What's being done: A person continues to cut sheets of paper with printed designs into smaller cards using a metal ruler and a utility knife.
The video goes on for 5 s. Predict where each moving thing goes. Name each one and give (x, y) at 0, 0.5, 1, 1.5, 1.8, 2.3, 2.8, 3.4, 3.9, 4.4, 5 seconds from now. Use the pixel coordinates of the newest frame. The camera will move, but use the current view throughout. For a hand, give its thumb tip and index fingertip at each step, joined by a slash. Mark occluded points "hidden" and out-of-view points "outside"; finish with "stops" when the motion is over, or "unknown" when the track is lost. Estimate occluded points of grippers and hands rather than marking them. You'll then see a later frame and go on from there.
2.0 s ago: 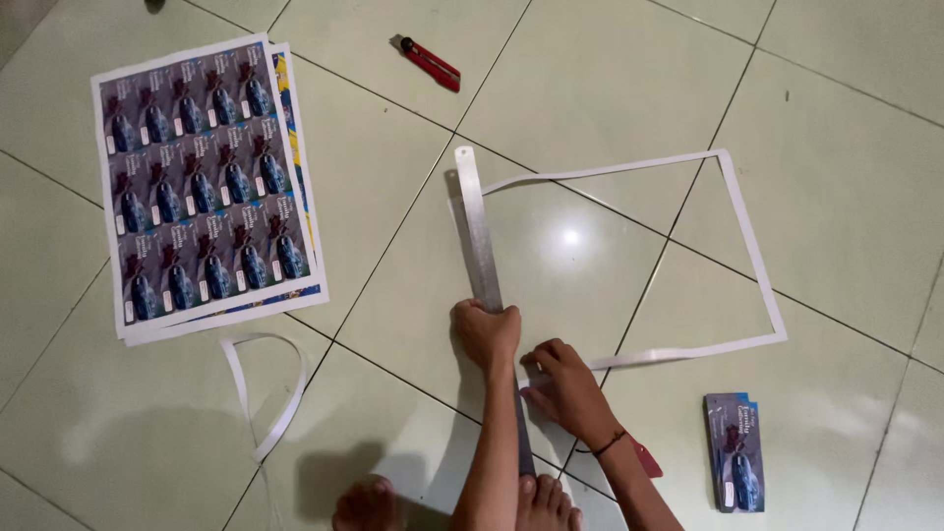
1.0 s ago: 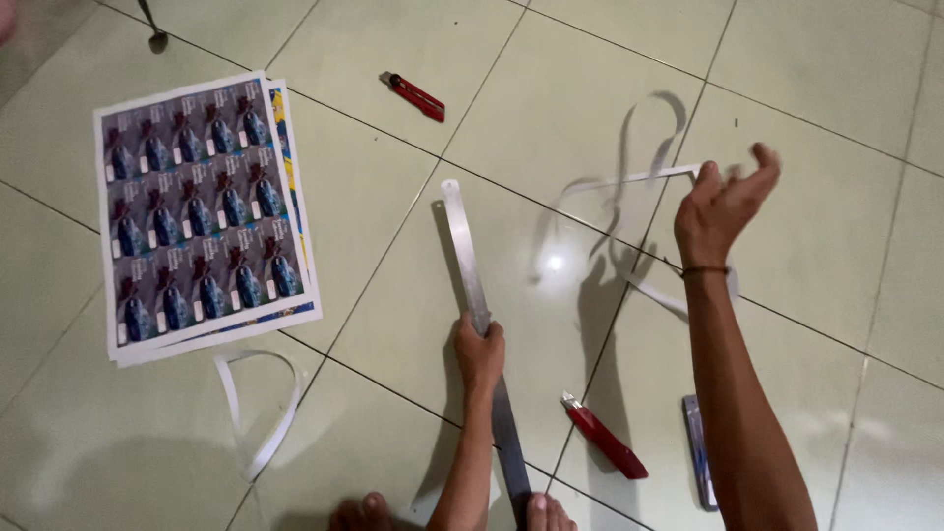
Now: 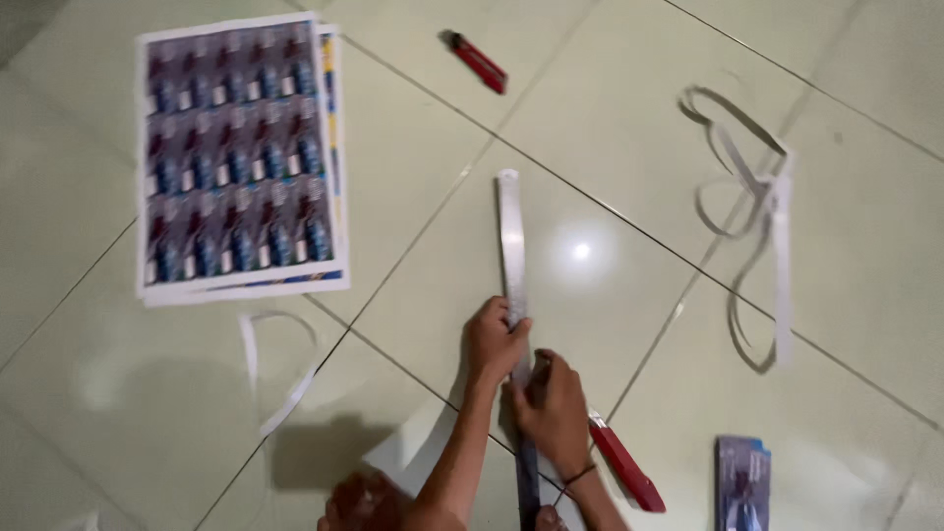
long metal ruler: (519, 347) (519, 317) (534, 299) (533, 306) (550, 335) (538, 370) (578, 391) (610, 367) (572, 349) (563, 333) (544, 334)
gray printed sheet with blue cars: (236, 152) (236, 152) (234, 151) (246, 166) (385, 244) (464, 221) (463, 234) (465, 211) (472, 274) (475, 272) (447, 299)
small white paper strip loop: (277, 366) (277, 366) (277, 366) (277, 366) (277, 366) (277, 366) (277, 366) (277, 366) (340, 440) (188, 440) outside
left hand: (526, 322)/(515, 315) (343, 276)/(326, 260) (283, 271)/(315, 240) (323, 250)/(320, 239) (466, 359)/(467, 343) (462, 334)/(475, 299) (448, 348)/(464, 314) (462, 363)/(473, 346) (498, 438)/(496, 416) (365, 524)/outside (374, 498)/(376, 528)
right hand: (510, 387)/(540, 351) (511, 352)/(525, 322) (521, 346)/(547, 319) (525, 340)/(543, 312) (542, 360)/(558, 334) (523, 433)/(548, 404) (566, 461)/(589, 435) (595, 402)/(606, 407) (566, 376)/(555, 389) (539, 382)/(565, 414) (543, 395)/(557, 400)

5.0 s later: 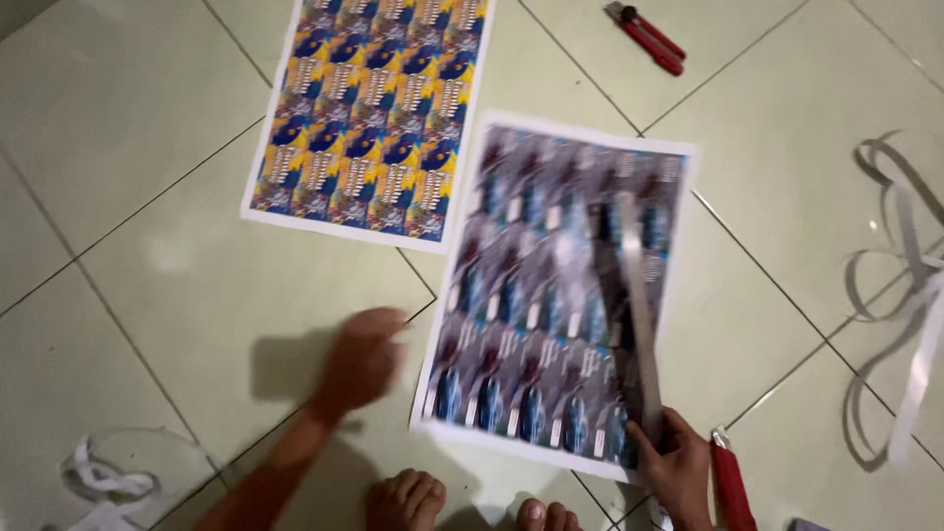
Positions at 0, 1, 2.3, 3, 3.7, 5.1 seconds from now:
long metal ruler: (646, 361) (652, 328) (646, 309) (644, 309) (646, 319) (644, 316)
gray printed sheet with blue cars: (558, 295) (552, 319) (579, 279) stops
left hand: (434, 476)/(429, 506) (613, 278)/(606, 221) (655, 246)/(654, 181) stops
right hand: (628, 424)/(642, 434) (641, 363)/(666, 332) (641, 446)/(660, 430) (640, 451)/(659, 430) (639, 479)/(663, 465) (640, 478)/(663, 468)

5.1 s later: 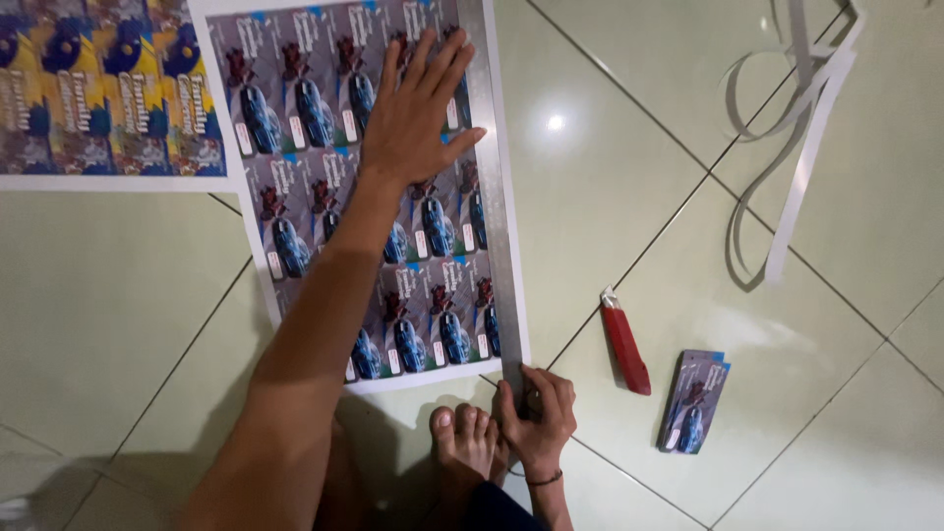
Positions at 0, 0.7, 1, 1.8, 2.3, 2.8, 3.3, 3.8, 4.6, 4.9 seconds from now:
right hand: (504, 382)/(523, 369) (504, 384)/(524, 369) (506, 383)/(524, 370) (504, 383)/(522, 370) (504, 383)/(523, 370) (506, 382)/(524, 369) (507, 383)/(524, 371) (524, 366)/(525, 367) (513, 325)/(522, 326) (515, 329)/(526, 328)

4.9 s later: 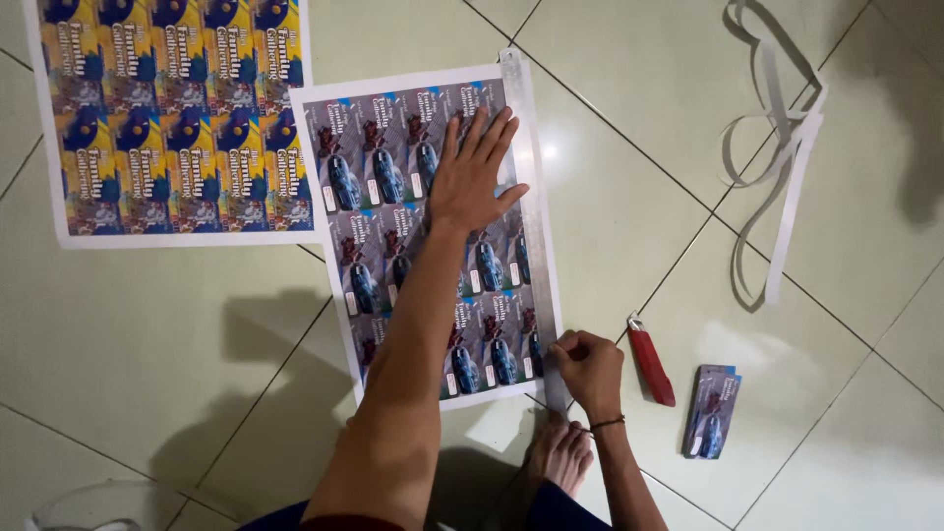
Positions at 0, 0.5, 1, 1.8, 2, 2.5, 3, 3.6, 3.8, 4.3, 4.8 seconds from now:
red utility knife with silver tip: (649, 363) (649, 363) (649, 363) (553, 155) (546, 129) (543, 123) (536, 120) (548, 214) (548, 257) (551, 293) (551, 292)
left hand: (529, 186)/(516, 119) (528, 180)/(517, 117) (526, 188)/(510, 106) (511, 143)/(511, 98) (511, 187)/(515, 100) (515, 168)/(519, 96) (517, 189)/(508, 133) (510, 147)/(516, 97) (536, 186)/(510, 97) (535, 183)/(512, 91) (525, 193)/(508, 94)
right hand: (551, 351)/(560, 350) (547, 326)/(553, 329) (603, 317)/(617, 301) (560, 114)/(537, 162) (540, 84)/(527, 130) (536, 80)/(526, 123) (527, 74)/(523, 112) (543, 168)/(524, 215) (548, 216)/(536, 262) (555, 254)/(540, 299) (552, 254)/(539, 302)

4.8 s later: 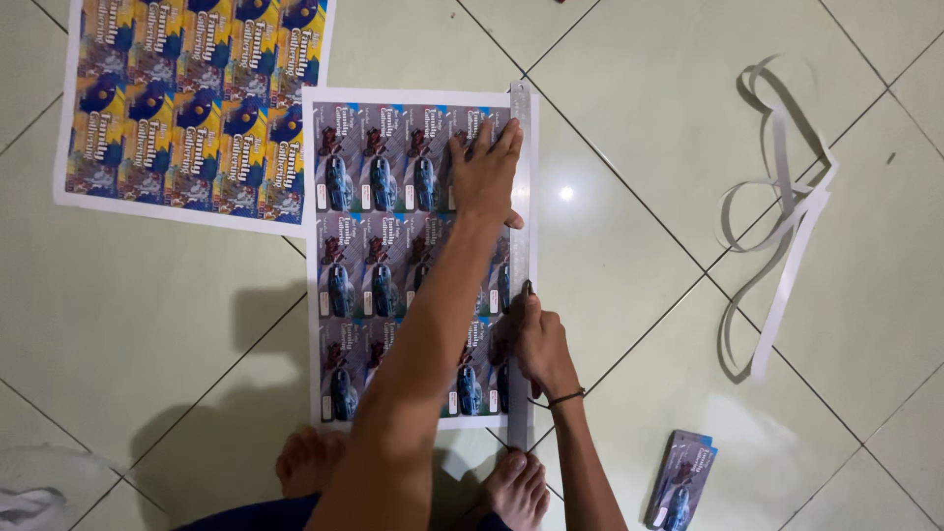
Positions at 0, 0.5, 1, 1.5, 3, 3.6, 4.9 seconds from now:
long metal ruler: (519, 271) (519, 271) (519, 271) (519, 271) (519, 271) (519, 271) (517, 318)
red utility knife with silver tip: (531, 333) (557, 319) (560, 312) (562, 315) (534, 441) (530, 472) (534, 422)
left hand: (524, 229)/(521, 131) (527, 240)/(521, 141) (528, 319)/(528, 271) (517, 367)/(523, 286) (515, 347)/(524, 286) (513, 373)/(518, 285) (462, 343)/(444, 263)
right hand: (538, 294)/(518, 341) (526, 311)/(543, 330) (523, 318)/(544, 326) (527, 316)/(544, 329) (537, 406)/(515, 454) (532, 436)/(538, 487) (510, 420)/(530, 422)

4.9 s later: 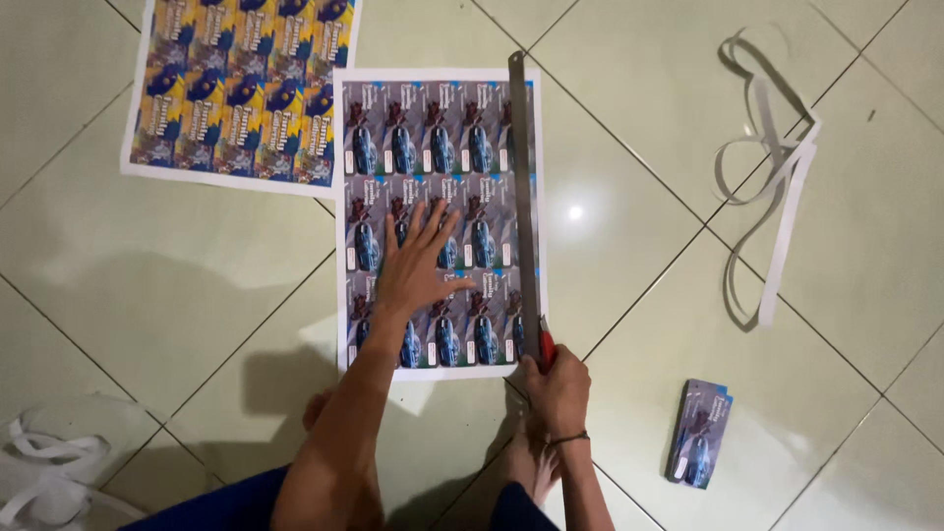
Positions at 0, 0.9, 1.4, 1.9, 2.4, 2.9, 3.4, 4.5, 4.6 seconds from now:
long metal ruler: (527, 258) (525, 242) (525, 233) (523, 234) (524, 238) stops
red utility knife with silver tip: (547, 355) (543, 357) (545, 373) (546, 371) (548, 379) (549, 391) (550, 393) (544, 410) (544, 410)
gray printed sheet with blue cars: (440, 226) (474, 221) stops
left hand: (477, 284)/(459, 210) (516, 148)/(505, 101) (525, 161)/(515, 107) (522, 161)/(513, 108) (524, 171)/(517, 111) (522, 164)/(516, 106) stops
right hand: (524, 362)/(544, 366) (522, 351)/(544, 326) (525, 360)/(541, 345) (525, 359)/(543, 350) (517, 369)/(543, 365) (521, 379)/(545, 375) (521, 379)/(545, 377) (518, 397)/(539, 385) (518, 396)/(539, 386)

